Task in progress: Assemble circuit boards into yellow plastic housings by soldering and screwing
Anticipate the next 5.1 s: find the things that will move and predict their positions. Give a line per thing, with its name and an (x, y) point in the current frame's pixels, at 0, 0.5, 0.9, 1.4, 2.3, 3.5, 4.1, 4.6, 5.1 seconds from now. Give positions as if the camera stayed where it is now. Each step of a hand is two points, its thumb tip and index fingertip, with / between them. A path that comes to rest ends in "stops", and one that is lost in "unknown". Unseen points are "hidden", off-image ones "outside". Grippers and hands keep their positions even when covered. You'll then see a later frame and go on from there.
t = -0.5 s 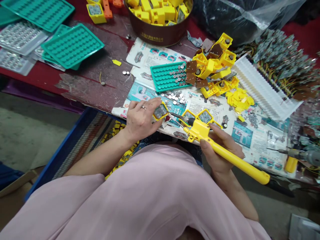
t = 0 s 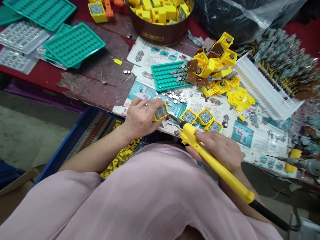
yellow soldering iron: (210, 159) (207, 160) (220, 152) (215, 152) (226, 150) (240, 149) (219, 124) (225, 130) (227, 131)
yellow plastic housing with circuit board: (161, 112) (147, 100) (142, 107) (144, 109) (151, 112) (157, 105) (189, 123) (191, 124) (186, 119)
left hand: (162, 116)/(164, 102) (146, 106)/(148, 89) (147, 115)/(142, 100) (149, 116)/(144, 101) (154, 121)/(151, 103) (151, 97)/(162, 104) (185, 122)/(190, 119) (190, 135)/(194, 114) (184, 125)/(185, 110)
right hand: (189, 144)/(194, 134) (187, 145)/(190, 135) (201, 138)/(212, 126) (197, 140)/(206, 129) (210, 146)/(220, 131) (226, 147)/(239, 119) (190, 127)/(204, 111) (197, 133)/(212, 119) (197, 131)/(214, 121)

